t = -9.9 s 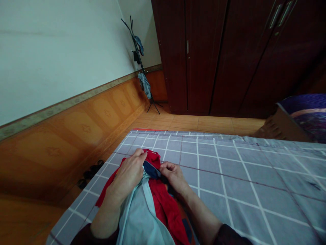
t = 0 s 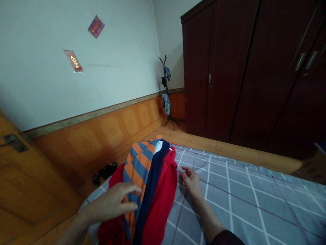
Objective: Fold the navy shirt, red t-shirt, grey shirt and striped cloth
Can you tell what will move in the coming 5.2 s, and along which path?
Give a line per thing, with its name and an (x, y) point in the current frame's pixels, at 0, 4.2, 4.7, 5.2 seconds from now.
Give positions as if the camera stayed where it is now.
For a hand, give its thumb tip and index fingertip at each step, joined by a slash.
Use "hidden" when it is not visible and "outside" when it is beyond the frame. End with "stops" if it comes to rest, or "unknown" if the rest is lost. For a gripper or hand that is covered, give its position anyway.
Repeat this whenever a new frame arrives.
pile of red, navy and grey shirts: (148, 194) (148, 194) (143, 179) (141, 180)
orange and blue striped shirt: (137, 174) (158, 176) (191, 206) (225, 238)
left hand: (135, 207)/(143, 196) (162, 180)/(172, 182) (172, 197)/(178, 179) (163, 179)/(172, 173)
right hand: (182, 173)/(180, 168) (171, 136)/(173, 137) unknown

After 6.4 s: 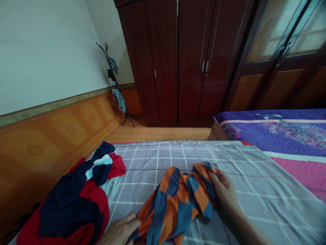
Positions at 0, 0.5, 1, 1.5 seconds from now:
orange and blue striped shirt: (176, 204) (182, 185) (179, 179) (162, 186)
left hand: (127, 234)/(142, 224) (165, 173)/(169, 165) (157, 186)/(161, 189) (145, 223)/(152, 215)
right hand: (208, 171)/(207, 169) (213, 169)/(214, 169) (215, 168)/(215, 171) (203, 177)/(202, 177)

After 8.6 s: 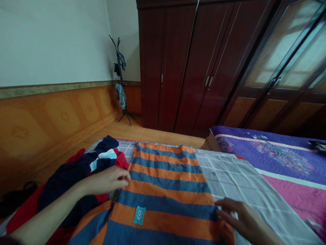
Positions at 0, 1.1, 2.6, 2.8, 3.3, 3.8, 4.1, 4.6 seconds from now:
orange and blue striped shirt: (166, 201) (161, 183) (160, 183) (162, 182) (164, 188) stops
left hand: (124, 186)/(125, 187) (134, 143)/(134, 144) (133, 142)/(131, 143) (137, 144)/(135, 141) (158, 160)/(159, 152) (157, 159)/(156, 150) (160, 160)/(159, 149) unknown
right hand: (218, 210)/(213, 208) (199, 149)/(198, 151) (196, 149)/(197, 151) (197, 148)/(198, 147) (173, 161)/(172, 152) (173, 161)/(173, 151) (173, 161)/(173, 151) (180, 156)/(182, 148)

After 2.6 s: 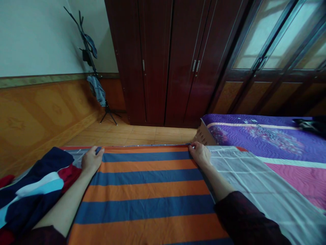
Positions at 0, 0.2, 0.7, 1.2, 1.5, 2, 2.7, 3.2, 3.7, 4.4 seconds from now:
orange and blue striped shirt: (148, 197) (149, 197) (152, 206) stops
left hand: (103, 148)/(102, 150) (108, 151)/(106, 147) (139, 171)/(141, 157) (137, 170)/(137, 155) (140, 171)/(140, 155) unknown
right hand: (190, 146)/(191, 147) (190, 145)/(192, 143) (160, 169)/(159, 155) (160, 170)/(160, 154) (159, 171)/(160, 153) (169, 159)/(172, 147) (158, 180)/(162, 164) (192, 189)/(193, 169) (191, 196)/(188, 177) (190, 196)/(188, 177)

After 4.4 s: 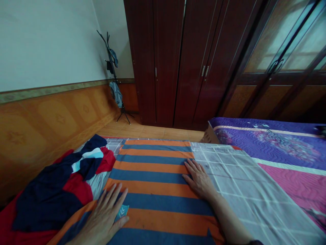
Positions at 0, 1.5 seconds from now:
orange and blue striped shirt: (155, 196) (141, 200)
left hand: (126, 218)/(129, 191) outside
right hand: (184, 175)/(185, 163) outside/(212, 242)

